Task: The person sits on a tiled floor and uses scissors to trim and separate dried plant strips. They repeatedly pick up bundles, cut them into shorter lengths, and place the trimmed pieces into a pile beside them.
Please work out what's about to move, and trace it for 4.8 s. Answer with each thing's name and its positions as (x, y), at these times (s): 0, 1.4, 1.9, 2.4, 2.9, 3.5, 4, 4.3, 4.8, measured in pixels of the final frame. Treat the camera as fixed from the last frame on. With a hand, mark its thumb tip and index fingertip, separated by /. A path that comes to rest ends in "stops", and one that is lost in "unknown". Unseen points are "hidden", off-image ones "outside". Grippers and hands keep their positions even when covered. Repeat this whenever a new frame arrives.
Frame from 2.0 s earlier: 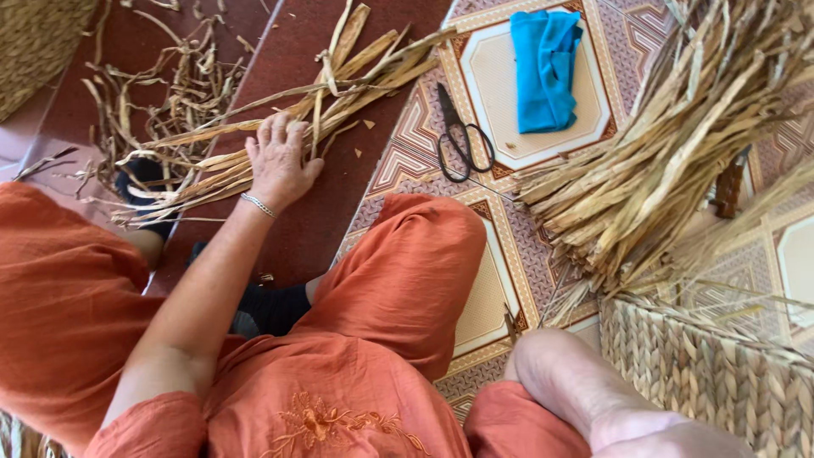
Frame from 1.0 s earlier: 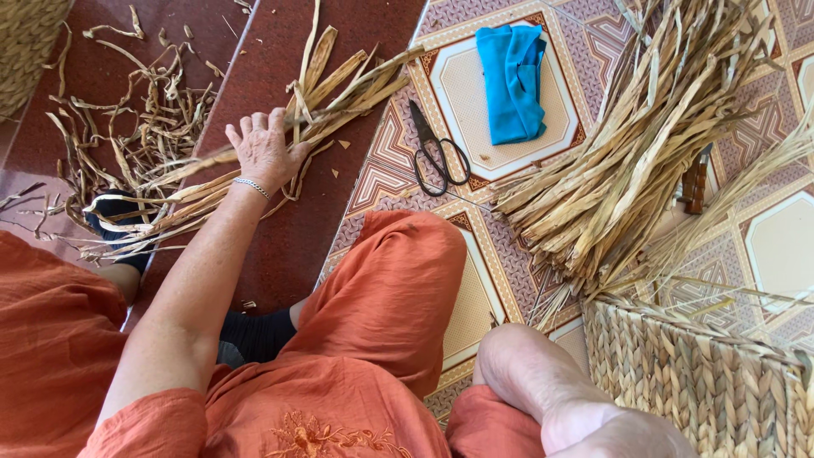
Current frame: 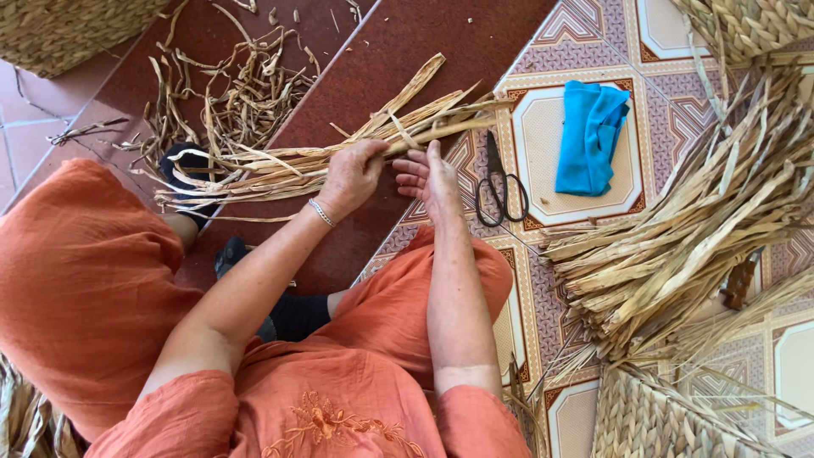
single long dried plant strip: (375, 151) (388, 185) (390, 188) (412, 167) (407, 155) (422, 105) (388, 83) (313, 97) (204, 78)
left hand: (382, 154)/(386, 144) (374, 198)/(377, 198) (370, 198)/(370, 202) (340, 190)/(344, 184) (319, 173)/(322, 166) (170, 79)/(166, 78) (334, 115)/(351, 147) (292, 45)/(312, 45) (160, 2)/outside
right hand: (436, 145)/(415, 152) (469, 135)/(466, 121) (517, 142)/(510, 142) (549, 139)/(547, 127) (564, 129)/(559, 123) (573, 84)/(562, 81) (515, 68)/(499, 64) (398, 153)/(379, 154) (356, 232)/(346, 239)

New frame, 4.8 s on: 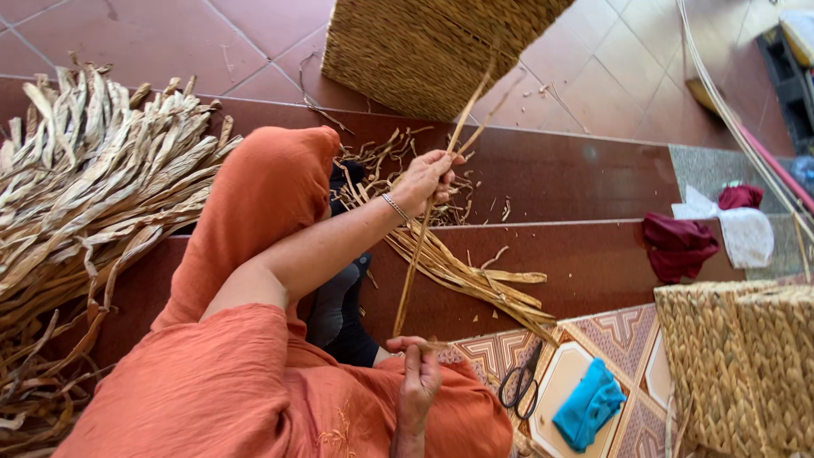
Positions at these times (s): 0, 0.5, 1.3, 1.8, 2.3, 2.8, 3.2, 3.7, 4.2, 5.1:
single long dried plant strip: (432, 197) (406, 222) (410, 233) (418, 245) (428, 258) (428, 265) (426, 264) (419, 269) (427, 248) (475, 271)
black scissors: (523, 379) (523, 379) (516, 378) (512, 378) (490, 334) (487, 320) (488, 326) (512, 331) (490, 364) (481, 389)
left hand: (450, 156)/(460, 164) (446, 178)/(453, 194) (450, 216)/(450, 227) (461, 232)/(459, 243) (465, 260)/(460, 260) (468, 268)/(460, 269) (466, 270)/(457, 270) (461, 279)/(455, 278) (456, 209)/(462, 219) (520, 220)/(508, 231)
right hand: (412, 346)/(401, 344) (488, 348)/(494, 343) (502, 374)/(519, 378) (506, 376)/(524, 384) (499, 341)/(480, 305) (504, 323)/(474, 293) (501, 328)/(475, 302) (527, 330)/(499, 304) (483, 351)/(492, 361) (412, 332)/(427, 308)

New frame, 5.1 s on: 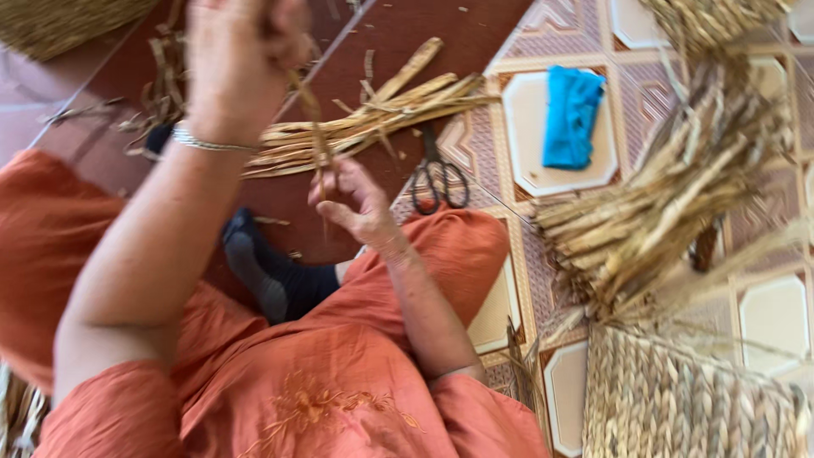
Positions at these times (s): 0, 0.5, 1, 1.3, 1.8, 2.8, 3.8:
small bundle of dried plant strips: (350, 130) (350, 130) (350, 130) (350, 130) (350, 130) (286, 128) (355, 202)
single long dried plant strip: (303, 95) (362, 109) (794, 241) (659, 210) hidden hidden hidden
black scissors: (435, 172) (435, 172) (435, 172) (435, 172) (435, 172) (416, 179) (504, 177)
left hand: outside/(264, 15) outside (708, 91)/(673, 96) (543, 193)/(555, 173) (342, 100)/(344, 95) (289, 123)/(286, 114) (378, 199)/(385, 170)
right hand: (324, 207)/(321, 172) (449, 238)/(440, 229) (693, 303)/(689, 292) (605, 277)/(611, 276) (556, 211)/(560, 205) (416, 178)/(438, 156) (515, 161)/(523, 160)

